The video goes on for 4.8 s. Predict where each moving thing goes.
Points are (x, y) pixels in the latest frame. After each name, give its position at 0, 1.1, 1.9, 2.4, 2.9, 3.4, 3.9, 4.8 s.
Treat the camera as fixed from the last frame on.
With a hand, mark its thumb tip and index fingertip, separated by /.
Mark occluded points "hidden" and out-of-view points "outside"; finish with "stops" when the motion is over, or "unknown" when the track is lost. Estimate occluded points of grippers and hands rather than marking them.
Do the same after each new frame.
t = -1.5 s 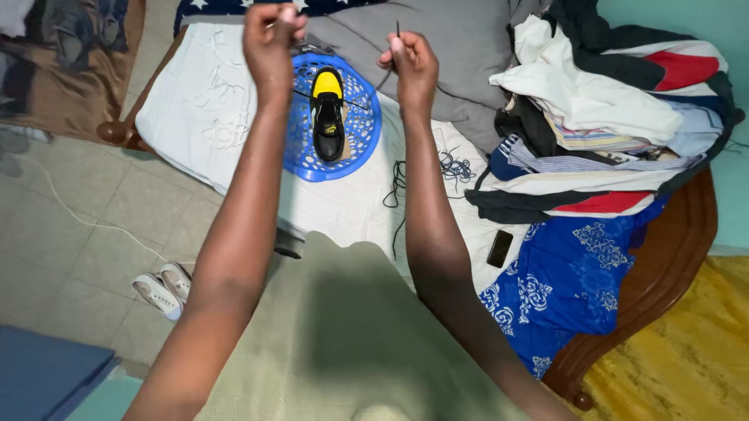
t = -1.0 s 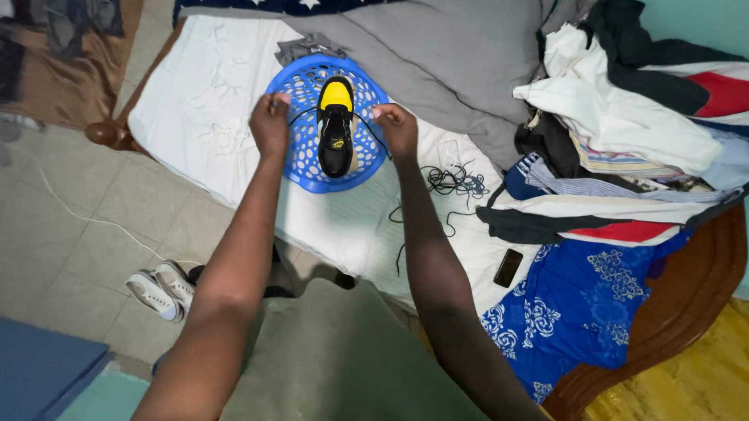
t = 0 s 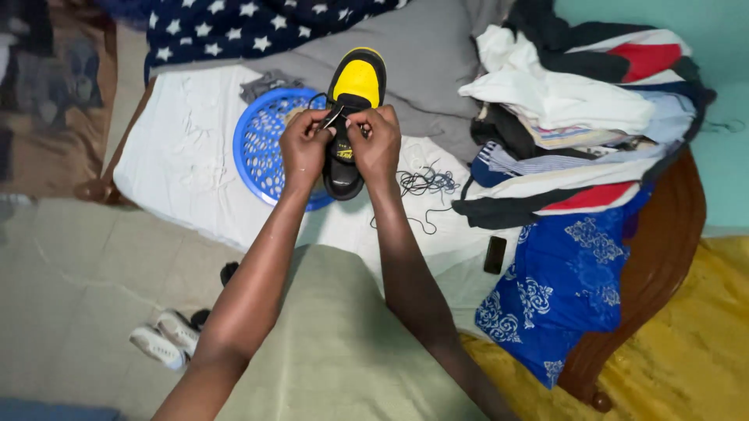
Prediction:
black and yellow sneaker: (350, 122) (405, 128) (404, 154) (390, 138) (371, 144) (378, 141) (389, 155) (382, 153)
black shoelace: (343, 108) (383, 99) (396, 126) (399, 154) (420, 134) (401, 133) (389, 135) (383, 123)
left hand: (332, 131)/(329, 115) (376, 130)/(378, 126) (383, 144)/(386, 132) (361, 125)/(364, 116) (345, 132)/(348, 121) (352, 129)/(356, 121) (371, 140)/(374, 132) (386, 140)/(381, 134)
right hand: (352, 126)/(353, 119) (400, 121)/(417, 114) (408, 111)/(410, 109) (410, 129)/(417, 135) (510, 89)/(490, 107) (417, 98)/(404, 103) (393, 90)/(422, 77) (393, 136)/(394, 129)

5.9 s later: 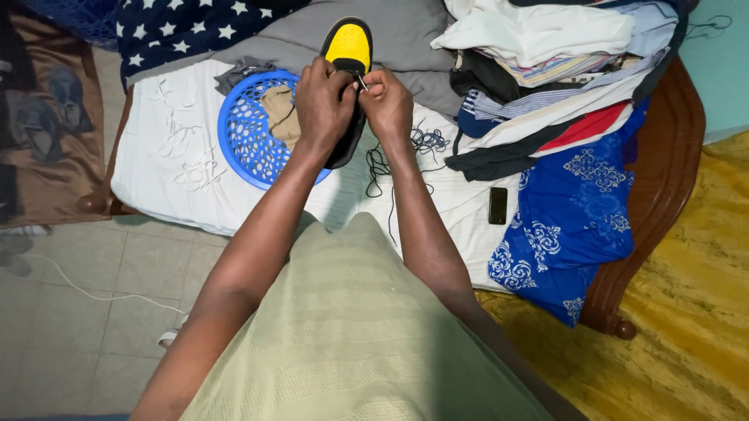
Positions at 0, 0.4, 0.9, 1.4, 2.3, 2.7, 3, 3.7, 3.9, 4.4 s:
black and yellow sneaker: (348, 91) (348, 93) (349, 90) (356, 78) (345, 69) (341, 75) (322, 78) (343, 102) (346, 107) (359, 86)
black shoelace: (355, 76) (356, 78) (359, 81) (356, 85) (370, 116) (344, 91) (370, 73) (349, 93) (351, 94) (357, 79)
left hand: (354, 87)/(350, 81) (353, 87)/(351, 83) (355, 90)/(357, 81) (358, 96)/(355, 79) (342, 94)/(341, 76) (339, 97)/(339, 77) (328, 92)/(317, 72) (357, 111)/(340, 94) (359, 117)/(345, 97) (346, 87)/(340, 73)
right hand: (360, 88)/(366, 79) (361, 88)/(363, 82) (358, 88)/(369, 78) (364, 81)/(365, 80) (403, 78)/(397, 88) (343, 101)/(357, 102) (412, 72)/(403, 76) (352, 99)/(368, 100) (363, 102)/(371, 97) (369, 96)/(381, 89)

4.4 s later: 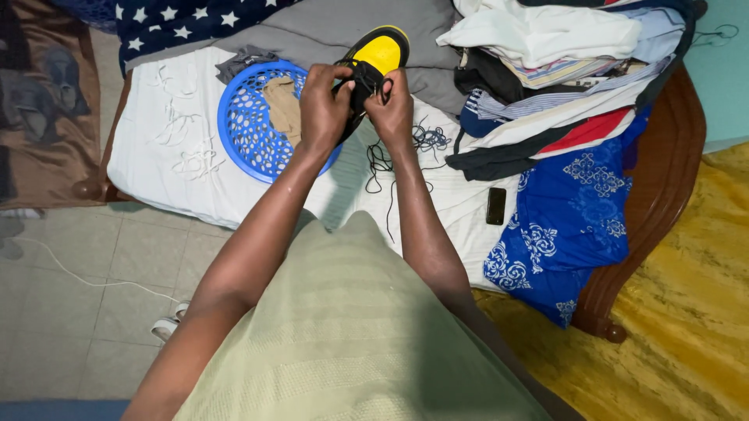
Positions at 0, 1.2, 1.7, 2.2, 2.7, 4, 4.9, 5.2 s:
black and yellow sneaker: (363, 84) (367, 112) (366, 113) (368, 106) (367, 104) (363, 105) (363, 114) (357, 110)
black shoelace: (362, 77) (366, 100) (366, 96) (367, 90) (372, 95) (362, 92) (379, 118) (385, 107)
left hand: (349, 85)/(345, 71) (359, 111)/(359, 107) (348, 75)/(353, 87) (341, 78)/(351, 90) (365, 107)/(344, 62) (342, 84)/(316, 56) (341, 106)/(348, 87) (334, 104)/(334, 92)
right hand: (372, 95)/(385, 88) (380, 94)/(394, 84) (382, 96)/(397, 93) (387, 101)/(398, 93) (383, 102)/(396, 98) (381, 101)/(393, 95) (378, 106)/(392, 104) (394, 125)/(397, 116)

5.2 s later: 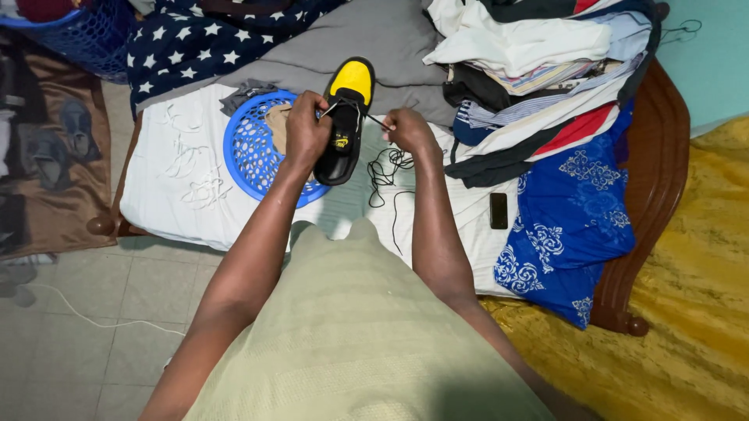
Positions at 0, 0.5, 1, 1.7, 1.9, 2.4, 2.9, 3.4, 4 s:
black and yellow sneaker: (344, 120) (334, 117) (339, 130) (344, 130) (345, 133) (346, 136) (344, 142) (345, 136) (343, 129)
black shoelace: (373, 118) (390, 102) (389, 115) (352, 116) (358, 115) (348, 120) (357, 122) (344, 117) (343, 111)
left hand: (322, 116)/(321, 105) (315, 116)/(313, 104) (321, 124)/(320, 114) (327, 129)/(341, 104) (331, 131)/(342, 109) (332, 132)/(346, 115) (328, 138)/(343, 116) (327, 131)/(329, 102) (324, 123)/(322, 108)
right hand: (383, 135)/(385, 125) (433, 87)/(419, 97) (394, 89)/(389, 65) (355, 120)/(345, 116) (374, 86)/(369, 79) (345, 124)/(344, 126) (363, 103)/(366, 109) (351, 115)/(355, 111) (347, 107)/(347, 107)

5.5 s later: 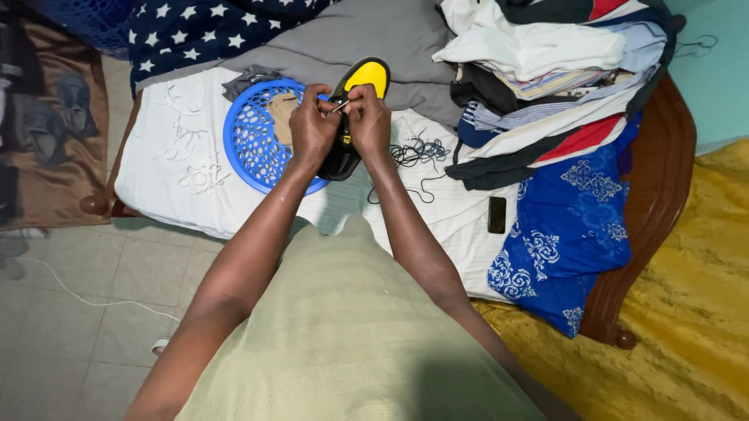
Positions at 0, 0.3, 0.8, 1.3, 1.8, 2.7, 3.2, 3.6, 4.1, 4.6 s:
black and yellow sneaker: (350, 119) (354, 120) (354, 121) (350, 117) (352, 125) (340, 122) (342, 107) (347, 102) (373, 105) (353, 124)
black shoelace: (346, 105) (347, 110) (361, 105) (369, 120) (355, 106) (344, 115) (343, 98) (345, 95) (349, 93) (346, 101)
left hand: (336, 110)/(326, 89) (340, 115)/(326, 79) (335, 115)/(326, 82) (332, 113)/(322, 84) (335, 118)/(334, 98) (323, 120)/(325, 104) (326, 114)/(326, 92) (318, 110)/(315, 86) (301, 87)/(312, 97) (341, 106)/(355, 87)
right hand: (348, 105)/(356, 97) (344, 102)/(345, 101) (380, 79)/(377, 82) (387, 82)/(386, 85) (356, 96)/(360, 94) (360, 109)/(355, 127) (348, 120)/(373, 111) (367, 107)/(371, 104) (387, 109)/(392, 107) (370, 124)/(372, 105)

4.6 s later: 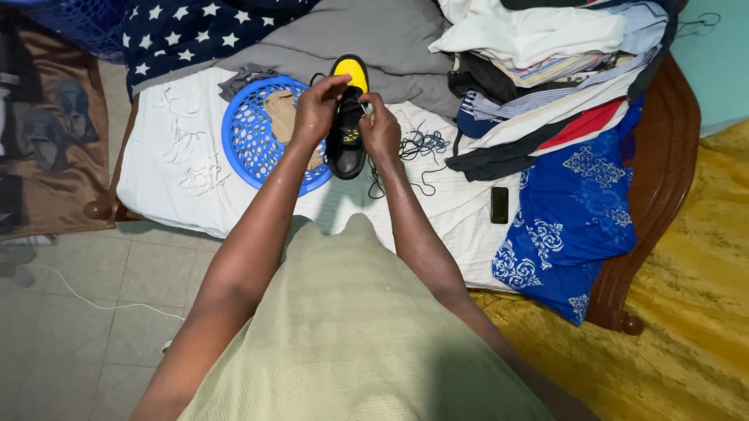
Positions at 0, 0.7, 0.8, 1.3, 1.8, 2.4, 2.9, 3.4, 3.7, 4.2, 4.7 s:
black and yellow sneaker: (348, 117) (317, 124) (311, 131) (296, 127) (293, 125) stops
black shoelace: (339, 94) (304, 111) (301, 117) (281, 121) (282, 118) (286, 111) (302, 117) stops
left hand: (334, 99)/(348, 79) (293, 87)/(299, 96) (284, 101)/(289, 101) (260, 119)/(276, 118) (268, 114)/(282, 116) (265, 112)/(263, 82) (302, 113)/(299, 100) (303, 109)/(300, 102) (297, 112)/(295, 105) (289, 112)/(287, 109) (289, 120)/(289, 115)
right hand: (365, 116)/(365, 96) (328, 124)/(333, 98) (322, 130)/(328, 106) (305, 136)/(317, 111) (300, 127)/(296, 116) (300, 109)/(295, 102) (304, 110)/(308, 108) (306, 112)/(308, 114) (303, 107)/(304, 105) (313, 126)/(315, 126) (306, 131)/(313, 127)

